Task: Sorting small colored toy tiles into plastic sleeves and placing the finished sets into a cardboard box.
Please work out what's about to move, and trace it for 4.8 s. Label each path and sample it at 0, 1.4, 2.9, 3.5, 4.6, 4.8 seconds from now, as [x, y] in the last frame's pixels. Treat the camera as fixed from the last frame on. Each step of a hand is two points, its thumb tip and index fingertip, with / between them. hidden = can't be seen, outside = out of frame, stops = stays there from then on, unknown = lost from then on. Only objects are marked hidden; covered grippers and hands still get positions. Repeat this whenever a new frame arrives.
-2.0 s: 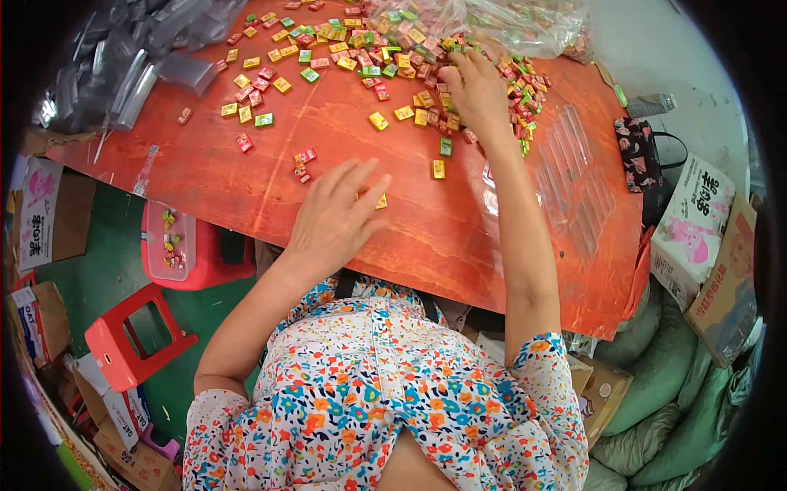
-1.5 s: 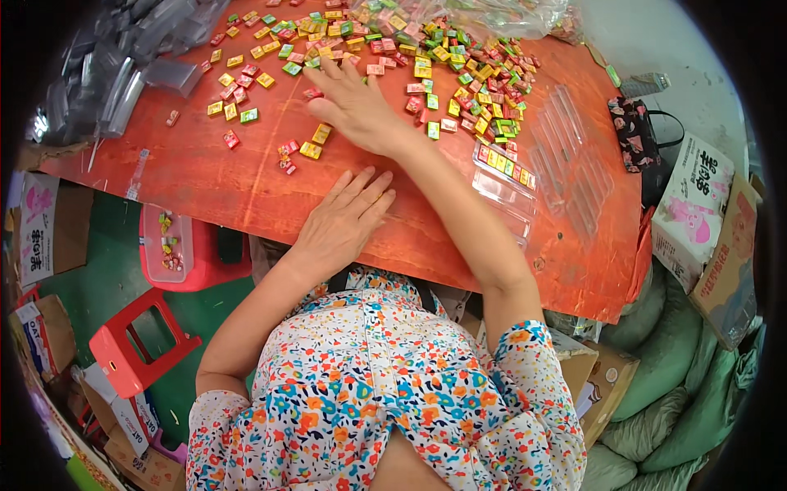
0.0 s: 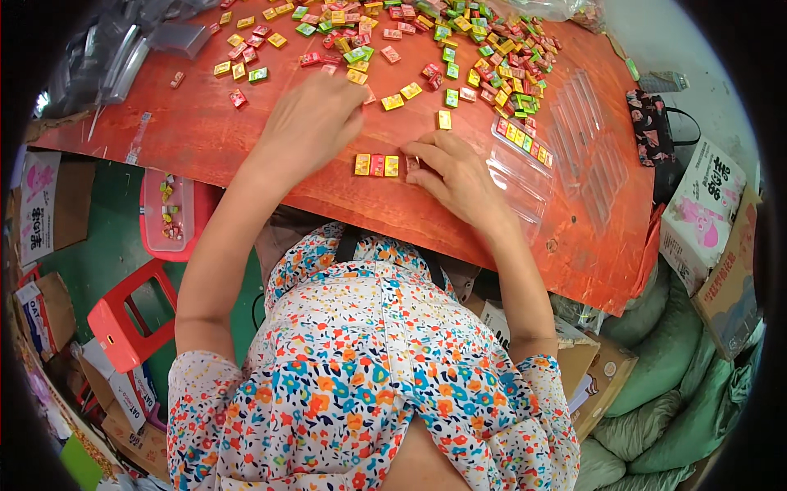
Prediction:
row of red and yellow toy tiles: [376, 164] [376, 164] [383, 163] [512, 162] stops
left hand: [352, 112]/[351, 101] [360, 115]/[363, 101] [363, 181]/[358, 147] [494, 161]/[490, 146] [474, 208]/[492, 142] [458, 208]/[474, 139]
right hand: [411, 177]/[407, 147] [425, 172]/[425, 142] [407, 178]/[405, 145] [519, 178]/[526, 159] [523, 192]/[538, 161] [520, 181]/[531, 153]

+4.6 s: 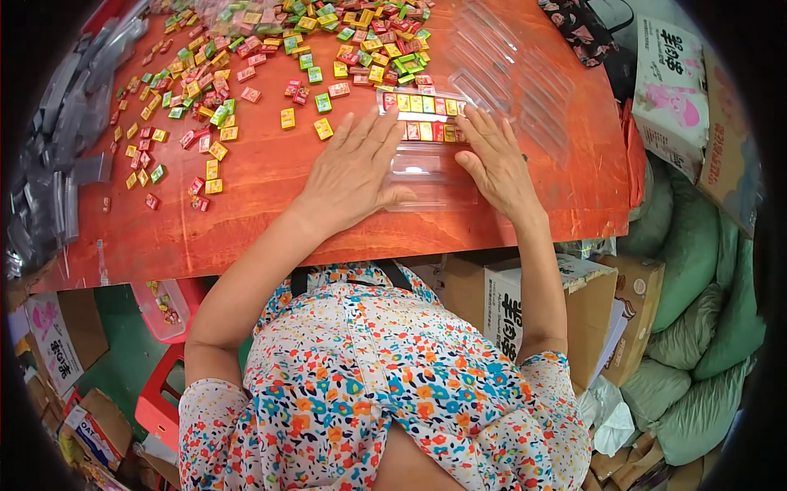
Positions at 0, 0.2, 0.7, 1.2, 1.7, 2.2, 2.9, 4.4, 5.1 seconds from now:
clear plastic sleeve: [424, 131] [425, 131] [413, 131] [393, 147] stops
row of red and yellow toy tiles: [427, 131] [422, 131] [407, 132] [393, 147] stops
row of green, yellow and red toy tiles: hidden hidden hidden hidden hidden hidden [309, 184] [327, 183] [315, 184]
left hand: [409, 195]/[397, 121] [390, 202]/[375, 127] [369, 209]/[348, 136] [318, 115]/[299, 73] [271, 207]/[268, 171] [269, 194]/[273, 163] [302, 199]/[283, 180] [330, 186]/[320, 166] [337, 180]/[329, 162]
right hand: [456, 155]/[460, 115] [447, 145]/[448, 110] [429, 132]/[432, 101] [335, 99]/[325, 65] [349, 129]/[329, 108] [407, 418]/[395, 408] [332, 184]/[322, 164] [364, 199]/[352, 180] [369, 175]/[365, 149]

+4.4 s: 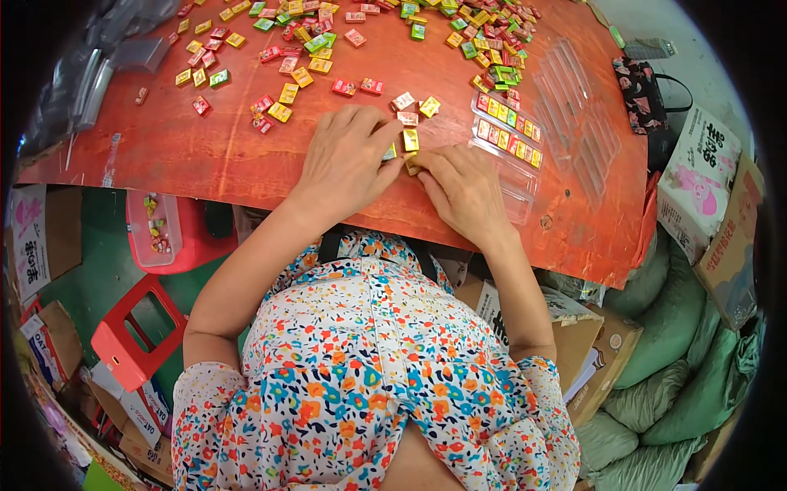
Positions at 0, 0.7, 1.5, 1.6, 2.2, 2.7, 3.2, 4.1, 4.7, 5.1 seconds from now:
clear plastic sleeve: [515, 177] [515, 177] [515, 177] [515, 177] [515, 177] [515, 177] [515, 177] [498, 165] [488, 164] [503, 170]
row of green, yellow and red toy tiles: [391, 152] [382, 149] [370, 146] [372, 147] [377, 143] [391, 152] [497, 168] [487, 162] [482, 161] [503, 170]
left hand: [394, 156]/[393, 134] [402, 153]/[402, 133] [340, 168]/[332, 131] [342, 167]/[336, 136] [349, 166]/[341, 128] [369, 161]/[368, 135] [471, 169]/[476, 150] unknown
right hand: [421, 180]/[418, 158] [435, 159]/[441, 134] [376, 88]/[376, 68] [378, 87]/[377, 67] [424, 153]/[430, 122] [418, 165]/[416, 140] [504, 184]/[510, 161] [466, 202]/[491, 152] [475, 165]/[493, 118] [349, 154]/[342, 105]

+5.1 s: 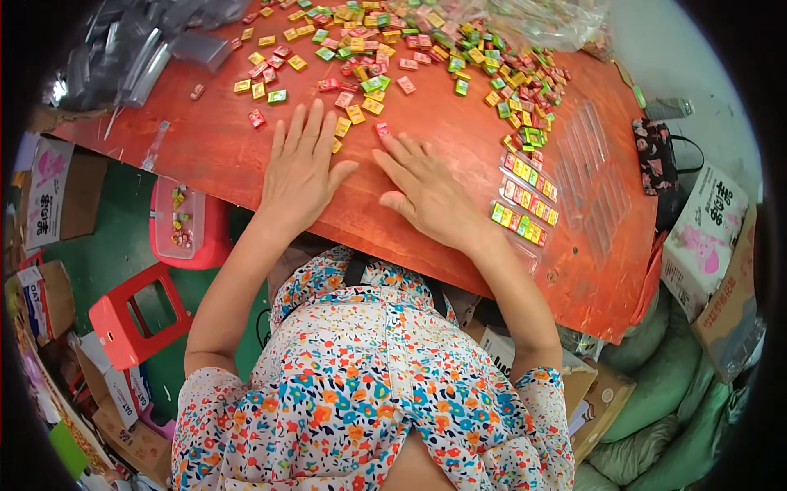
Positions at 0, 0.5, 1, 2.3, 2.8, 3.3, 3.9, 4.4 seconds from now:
row of yellow, pink and green toy tiles: hidden hidden hidden [397, 181] [390, 182] [392, 183] [387, 185] [383, 187]
left hand: [353, 165]/[333, 112] [332, 164]/[321, 122] [374, 143]/[379, 132] [386, 191]/[386, 173] [374, 204]/[377, 166] [375, 207]/[377, 169] [430, 161]/[433, 137] [354, 184]/[356, 162]
right hand: [385, 190]/[385, 144] [393, 112]/[373, 98] [440, 145]/[428, 127] [429, 170]/[429, 148] [403, 197]/[403, 167] [418, 194]/[421, 168] [470, 170]/[479, 158] [430, 193]/[434, 172]

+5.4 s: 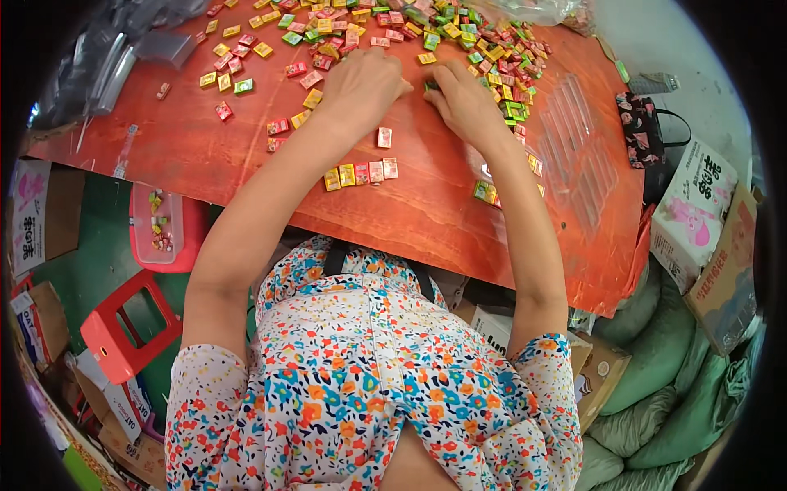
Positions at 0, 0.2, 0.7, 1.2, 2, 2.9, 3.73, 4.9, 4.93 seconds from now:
clear plastic sleeve: [512, 234] [512, 234] [512, 234] [512, 234] [512, 234] [484, 220] stops
row of yellow, pink and green toy tiles: [362, 173] [362, 173] [364, 168] [352, 175] [478, 220] [467, 213] [484, 217] stops
left hand: [393, 81]/[382, 71] [391, 83]/[378, 72] [323, 190]/[309, 175] [347, 191]/[343, 165] [453, 234]/[475, 201] [439, 253]/[456, 214] [457, 261]/[469, 217] [253, 143]/[241, 126] [255, 143]/[243, 125]
right hand: [429, 93]/[431, 76] [426, 132]/[424, 111] [401, 176]/[397, 146] [384, 183]/[383, 159] [492, 240]/[509, 217] [467, 228]/[479, 205] [479, 228]/[493, 214] [538, 242]/[540, 231] [533, 243]/[535, 233]

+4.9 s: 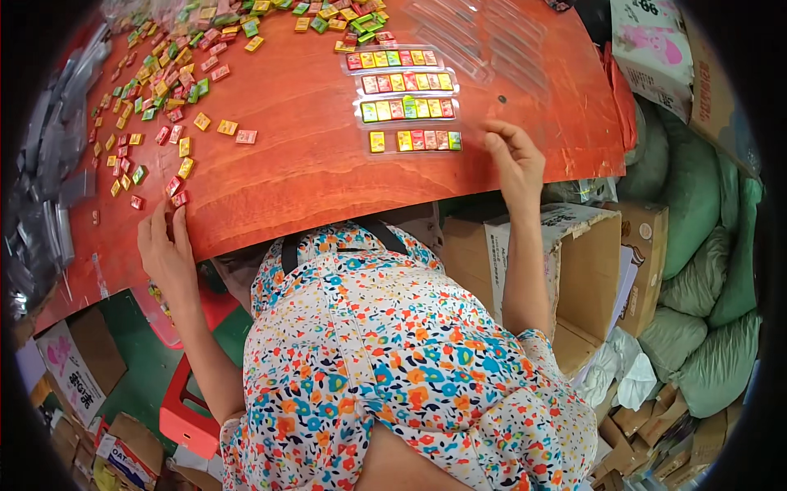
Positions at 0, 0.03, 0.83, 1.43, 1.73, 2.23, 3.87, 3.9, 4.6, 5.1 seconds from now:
clear plastic sleeve filled with tiles: [391, 59] [391, 59] [391, 59] [391, 59] [391, 59] [391, 59] [391, 59] [391, 59] [391, 59] [338, 80]
clear plastic sleeve: [406, 82] [406, 82] [406, 82] [406, 82] [406, 82] [406, 82] [406, 82] [406, 82] [367, 103] [336, 79]
clear plastic sleeve: [407, 109] [407, 109] [407, 109] [407, 109] [407, 109] [399, 109] [382, 136] [382, 134] [367, 102] [329, 78]
clear plastic sleeve: [414, 141] [414, 141] [411, 141] [413, 145] [414, 145] [402, 149] [384, 149] [384, 146] [367, 104] [316, 78]
row of green, yellow and red toy tiles: [407, 109] [407, 109] [407, 109] [407, 109] [407, 109] [399, 109] [379, 134] [378, 131] hidden hidden
row of yellow, pink and green toy tiles: [417, 140] [417, 140] [416, 141] [418, 144] [425, 146] [410, 150] [384, 149] [384, 146] [367, 104] [316, 78]
left hand: [177, 208]/[162, 201] [177, 207]/[162, 200] [387, 151]/[390, 136] [387, 163]/[387, 139] [408, 195]/[409, 138] [394, 206]/[386, 135] [354, 143]/[332, 137] [352, 140]/[331, 135] [328, 97]/[313, 94] [284, 76]/[284, 77]
right hand: [488, 133]/[485, 120] [484, 136]/[481, 124] [455, 143]/[455, 132] [464, 145]/[469, 130] [453, 147]/[459, 131] [427, 98]/[428, 82] [429, 131]/[437, 117] [431, 129]/[437, 116] [410, 90]/[419, 78] [365, 76]/[376, 80]

